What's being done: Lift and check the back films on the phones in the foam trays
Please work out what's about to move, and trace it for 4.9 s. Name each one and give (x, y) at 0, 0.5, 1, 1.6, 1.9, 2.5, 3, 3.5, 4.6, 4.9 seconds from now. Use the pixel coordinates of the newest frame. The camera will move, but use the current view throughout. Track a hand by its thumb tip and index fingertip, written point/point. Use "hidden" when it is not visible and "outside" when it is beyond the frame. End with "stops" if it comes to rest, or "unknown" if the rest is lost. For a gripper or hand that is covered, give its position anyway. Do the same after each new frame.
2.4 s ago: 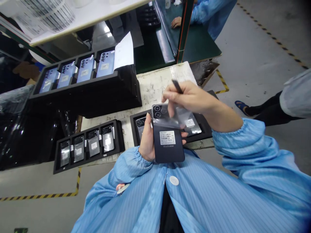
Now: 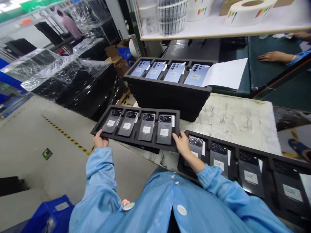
black plastic pry stick: hidden hidden hidden hidden hidden (270, 231) outside hidden (308, 152) outside
black foam tray: (137, 127) (130, 129) (127, 129) stops
dark phone with back film: (165, 129) (149, 137) stops
dark phone with back film: (195, 150) (195, 150) (195, 150) (200, 154) (202, 155) (274, 184) (304, 192) outside outside outside
right hand: (174, 134)/(176, 133) (155, 143)/(159, 143) (196, 157)/(194, 155) (223, 179)/(218, 172) (224, 180)/(218, 174) (254, 208)/(246, 192) (267, 215)/(260, 201) (299, 178)/(289, 182) (282, 154)/(277, 158) (286, 158)/(277, 160)

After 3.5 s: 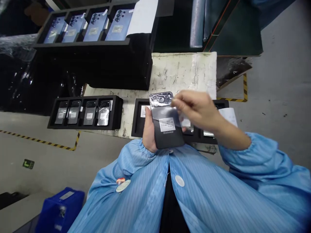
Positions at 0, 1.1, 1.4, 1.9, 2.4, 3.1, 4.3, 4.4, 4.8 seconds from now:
black plastic pry stick: hidden (193, 80) (193, 81) (184, 94) (177, 115) (171, 131) (181, 147) (178, 152) (168, 157)
dark phone with back film: (166, 120) (179, 128) (179, 125) (178, 122) (145, 116) (142, 113) stops
left hand: (147, 107)/(174, 108) (155, 112)/(187, 123) (152, 112)/(185, 119) (157, 112)/(178, 117) (143, 120)/(143, 112) (152, 115)/(156, 119) (149, 103)/(172, 103) (148, 102)/(172, 102) (147, 102)/(170, 104)
right hand: (172, 104)/(173, 110) (176, 89)/(180, 95) (175, 91)/(177, 97) (166, 105)/(169, 113) (165, 125)/(164, 122) (169, 123)/(165, 119) (166, 141)/(164, 132) (164, 144)/(163, 134) (159, 144)/(161, 137)

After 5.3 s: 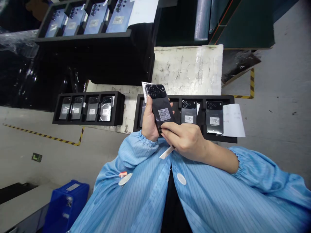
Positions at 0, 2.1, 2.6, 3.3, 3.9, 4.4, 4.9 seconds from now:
black plastic pry stick: (167, 153) (177, 162) hidden hidden (193, 133) (196, 151) (235, 72)
dark phone with back film: (161, 110) (175, 117) (172, 121) (171, 116) (169, 111) stops
dark phone with back film: (189, 114) (189, 114) (189, 114) (189, 114) (192, 115) (188, 110) (191, 123)
left hand: (148, 98)/(168, 96) (163, 103)/(188, 109) (172, 113)/(177, 115) (171, 114)/(167, 107) (172, 116)/(170, 111) (183, 99)/(205, 105) (171, 102)/(209, 120)
right hand: (165, 133)/(166, 134) (174, 143)/(175, 140) (180, 106)/(184, 97) (190, 131)/(183, 123) (195, 126)/(190, 119) (187, 138)/(186, 130) (216, 78)/(210, 88)

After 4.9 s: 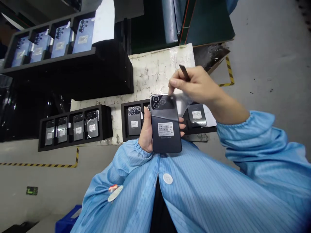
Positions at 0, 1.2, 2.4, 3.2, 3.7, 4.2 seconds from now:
black plastic pry stick: (185, 73) hidden (203, 148) (200, 115) (202, 125) (205, 145)
dark phone with back film: (166, 124) (178, 117) (198, 102) stops
dark phone with back film: (197, 115) (197, 115) (199, 118) (183, 116) (178, 117) (171, 113)
white paper sheet: (210, 116) (210, 116) (210, 116) (213, 104) (210, 107) (207, 107)
left hand: (144, 108)/(180, 117) (175, 123)/(177, 117) (195, 108)/(206, 112) (173, 99)/(189, 108) (167, 99)/(186, 107) (153, 95)/(179, 101)
right hand: (171, 81)/(172, 90) (197, 118)/(195, 114) (198, 135)/(196, 129) (196, 114)/(202, 107) (202, 116)/(197, 110) (185, 139)/(184, 123)

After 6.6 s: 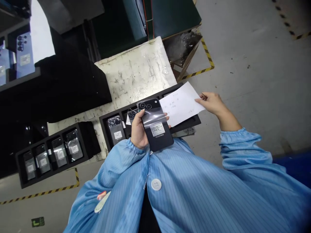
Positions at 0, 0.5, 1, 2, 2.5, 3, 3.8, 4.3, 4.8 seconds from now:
black plastic pry stick: (203, 98) (226, 97) (223, 109) hidden hidden (124, 129) (119, 125) (82, 189) (74, 187)
black foam tray: (148, 119) (148, 119) (148, 119) (67, 143) (44, 153) stops
dark phone with back film: (116, 130) (116, 130) (116, 130) (27, 161) (11, 168) (16, 168) stops
dark phone with back film: (133, 116) (133, 116) (133, 116) (51, 151) (30, 160) (34, 160) stops
dark phone with back film: (156, 109) (156, 109) (156, 109) (68, 140) (54, 150) stops
dark phone with back film: (155, 124) (178, 107) (180, 109) (98, 128) (73, 143) (69, 145) stops
dark phone with back film: hidden hidden hidden hidden (120, 127) (120, 127) (113, 129) (72, 148) (72, 155)
white paper sheet: (181, 105) (201, 100) (201, 100) (115, 117) (96, 135) (80, 139) stops
left hand: (146, 110)/(163, 110) (172, 105)/(172, 101) (170, 117)/(165, 99) (25, 173)/(23, 172) (15, 176)/(13, 179) unknown
right hand: (196, 101)/(199, 101) (210, 101)/(212, 100) (210, 111)/(211, 111) (113, 135)/(121, 127) (77, 153)/(83, 141) (120, 132)/(124, 128) (112, 131)/(118, 131) (75, 180)/(71, 168) (58, 174)/(75, 167)

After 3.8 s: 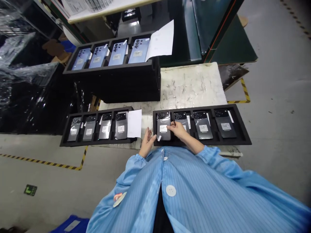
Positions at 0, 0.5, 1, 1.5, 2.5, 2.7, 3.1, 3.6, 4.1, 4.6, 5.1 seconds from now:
black plastic pry stick: (173, 124) (170, 162) (170, 157) (180, 96) (190, 99) (192, 100) (193, 101) (193, 100) (194, 100) (190, 102) (189, 102)
dark phone with back film: (164, 126) (157, 125) (160, 131) (168, 145) (172, 148) stops
left hand: (156, 136)/(149, 128) (146, 114)/(165, 115) (148, 117)/(168, 120) (153, 126)/(182, 135) (176, 152)/(185, 144) (175, 155)/(186, 145) (175, 156)/(187, 147) (177, 154)/(187, 145) (176, 154)/(188, 146) (168, 153)/(186, 143) (166, 151)/(185, 143)
right hand: (164, 127)/(169, 128) (161, 152)/(160, 140) (162, 140)/(165, 141) (166, 104)/(172, 110) (172, 105)/(176, 113) (173, 107)/(179, 113) stops

